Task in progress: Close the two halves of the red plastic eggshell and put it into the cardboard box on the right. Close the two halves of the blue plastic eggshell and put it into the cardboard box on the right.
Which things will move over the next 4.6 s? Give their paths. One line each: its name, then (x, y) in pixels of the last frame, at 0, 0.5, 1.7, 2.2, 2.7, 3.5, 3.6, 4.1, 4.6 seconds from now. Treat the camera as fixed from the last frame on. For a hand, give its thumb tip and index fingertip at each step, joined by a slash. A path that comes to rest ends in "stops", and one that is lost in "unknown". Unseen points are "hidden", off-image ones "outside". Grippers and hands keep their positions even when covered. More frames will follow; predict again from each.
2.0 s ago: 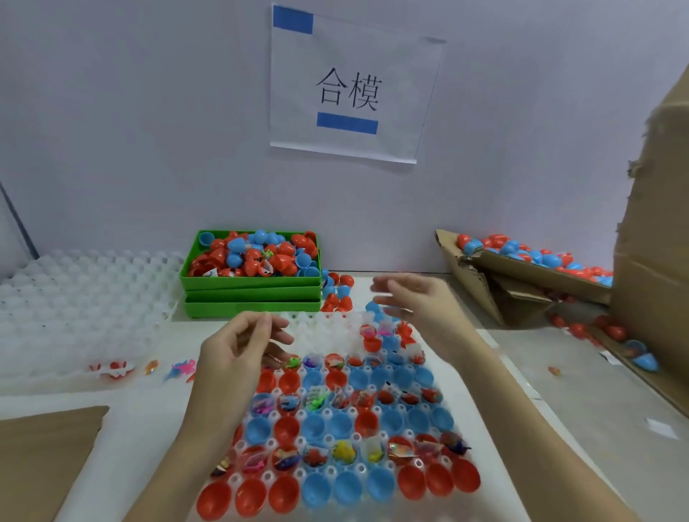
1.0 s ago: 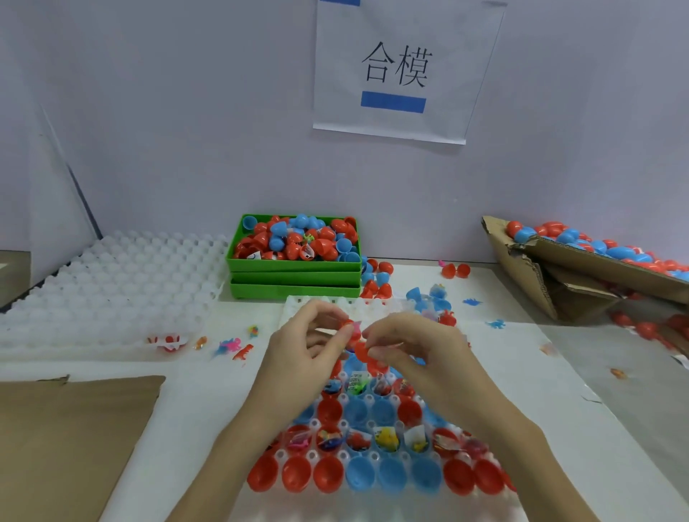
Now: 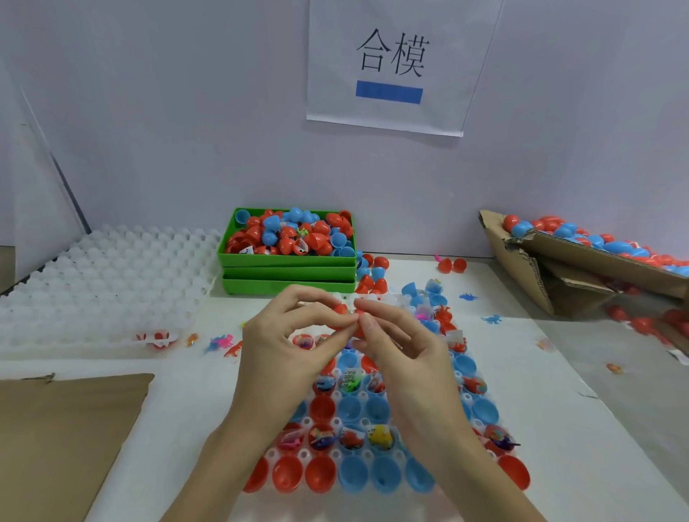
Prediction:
red plastic eggshell: (349, 312) (344, 315) (353, 308) (357, 314) (356, 315) (361, 321) (360, 323) (477, 220) hidden
left hand: (353, 324)/(352, 312) (354, 318)/(337, 296) (363, 324)/(358, 277) (375, 326)/(370, 290) (368, 324)/(370, 296) (348, 307)/(358, 304) (346, 310)/(355, 310) (324, 300)/(344, 306) (318, 299)/(341, 323)
right hand: (364, 317)/(358, 301) (364, 316)/(355, 297) (367, 310)/(338, 297) (372, 309)/(333, 309) (373, 312)/(332, 312) (350, 334)/(360, 285) (349, 333)/(355, 290) (493, 219)/(453, 216) (431, 297)/(423, 294)

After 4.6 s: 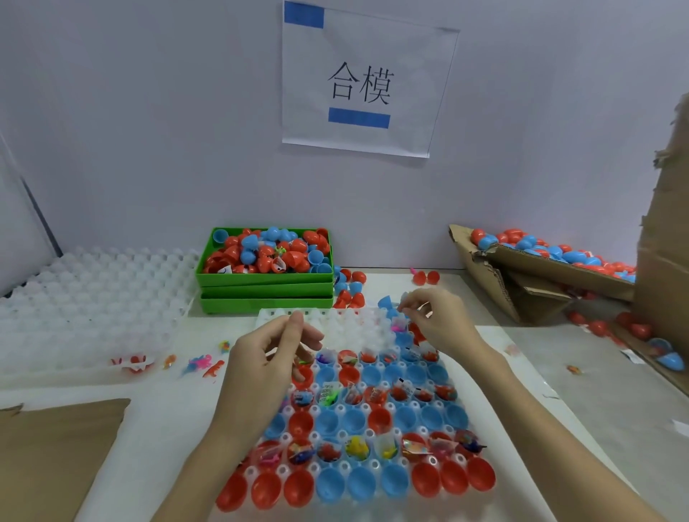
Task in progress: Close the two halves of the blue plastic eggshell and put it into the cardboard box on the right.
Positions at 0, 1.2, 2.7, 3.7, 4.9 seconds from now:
blue plastic eggshell: (403, 335) (310, 341) (318, 350) stops
left hand: (294, 317)/(317, 339) (300, 326)/(308, 313) (308, 333)/(314, 324) (304, 335)/(314, 324) (309, 333)/(316, 325)
right hand: (405, 309)/(398, 307) (351, 324)/(337, 309) (347, 313)/(320, 301) (385, 321)/(372, 311) (362, 311)/(353, 307)

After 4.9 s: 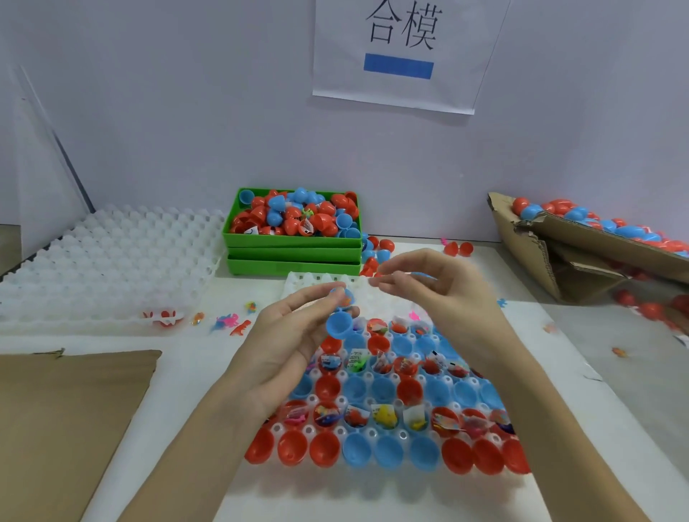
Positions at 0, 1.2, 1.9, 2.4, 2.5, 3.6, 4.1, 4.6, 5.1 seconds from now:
blue plastic eggshell: (341, 314) (346, 323) (352, 320) (350, 324) (349, 322) (352, 322) (355, 327) (345, 315) (352, 305)
small pink toy: (415, 315) (416, 310) (366, 309) hidden hidden (363, 310) (365, 318) (360, 299) (363, 299)
left hand: (340, 295)/(346, 288) (351, 303)/(360, 299) (360, 315)/(363, 299) (358, 313)/(368, 293) (358, 311)/(365, 289) (352, 304)/(367, 288) (358, 311)/(368, 298) (351, 308)/(366, 306) (353, 300)/(376, 293)
right hand: (396, 276)/(387, 271) (426, 303)/(424, 295) (377, 314)/(368, 302) (368, 314)/(361, 301) (367, 312)/(361, 301) (381, 303)/(368, 296) (371, 312)/(353, 297) (370, 303)/(363, 287) (375, 298)/(371, 293)

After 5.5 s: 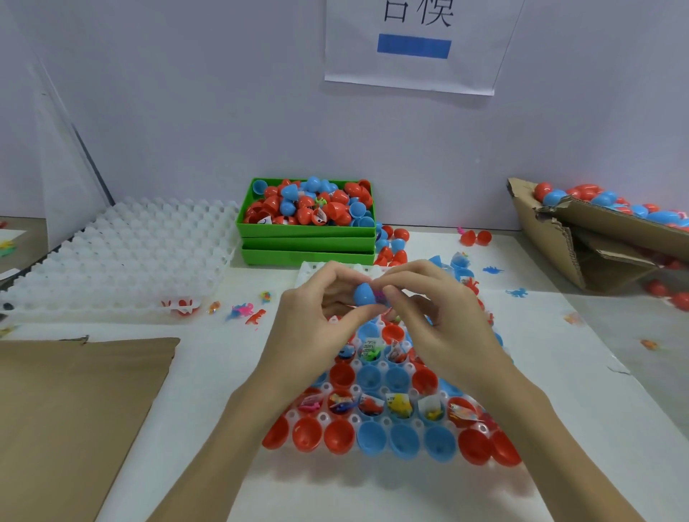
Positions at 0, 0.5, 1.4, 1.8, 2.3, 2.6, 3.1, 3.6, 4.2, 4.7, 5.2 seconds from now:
blue plastic eggshell: (368, 294) (380, 282) (390, 292) (375, 289) (376, 290) (381, 285) (380, 292) (375, 304) (648, 156) hidden hidden
left hand: (383, 311)/(370, 284) (375, 300)/(373, 254) (380, 308)/(380, 274) (383, 294)/(384, 257) (390, 303)/(393, 267) (358, 269)/(385, 250) (362, 277)/(363, 272) (374, 291)/(370, 296) (325, 265)/(345, 287) (316, 260)/(339, 285) (318, 260)/(339, 285)
right hand: (389, 291)/(369, 285) (388, 278)/(385, 263) (372, 297)/(369, 279) (371, 300)/(354, 265) (394, 284)/(351, 265) (371, 286)/(363, 274) (360, 303)/(375, 267) (365, 313)/(362, 288) (577, 155)/(512, 153) (435, 266)/(420, 266) (468, 270)/(464, 265)

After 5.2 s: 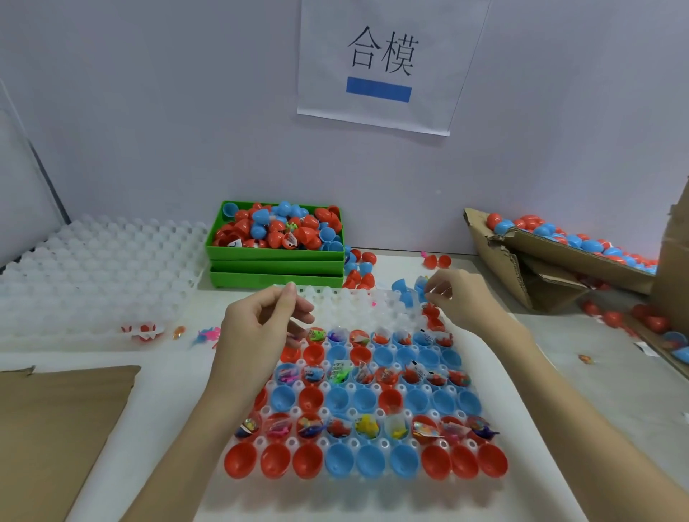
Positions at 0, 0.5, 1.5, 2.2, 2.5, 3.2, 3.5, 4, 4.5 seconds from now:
blue plastic eggshell: (423, 288) (425, 286) (332, 321) (347, 316) (346, 318) (348, 313) (351, 313) (348, 321) (344, 320)
left hand: (289, 285)/(309, 309) (293, 289)/(311, 313) (326, 306)/(326, 307) (339, 314)/(331, 305) (345, 321)/(348, 310) (350, 325)/(348, 286) (352, 328)/(352, 289) (348, 332)/(350, 293) (356, 331)/(348, 282)
right hand: (430, 293)/(426, 288) (445, 292)/(431, 290) (340, 327)/(346, 298) (355, 324)/(349, 302) (359, 320)/(351, 304) (364, 319)/(356, 296) (365, 319)/(360, 299) (364, 320)/(354, 305) (358, 317)/(352, 305)

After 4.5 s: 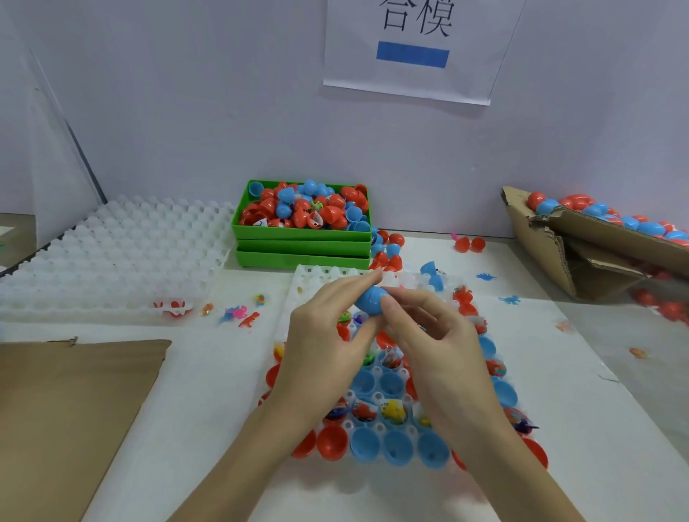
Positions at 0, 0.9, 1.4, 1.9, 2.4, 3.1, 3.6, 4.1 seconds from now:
left hand: (384, 314)/(376, 262) (382, 307)/(371, 258) (380, 303)/(371, 263) (385, 300)/(390, 266) (388, 307)/(387, 272) (398, 302)/(385, 275) (382, 297)/(395, 273) (361, 287)/(375, 289)
right hand: (387, 299)/(380, 286) (385, 301)/(382, 281) (392, 301)/(382, 280) (390, 299)/(360, 278) (390, 306)/(361, 283) (376, 309)/(346, 294) (390, 298)/(364, 281) (363, 318)/(384, 282)

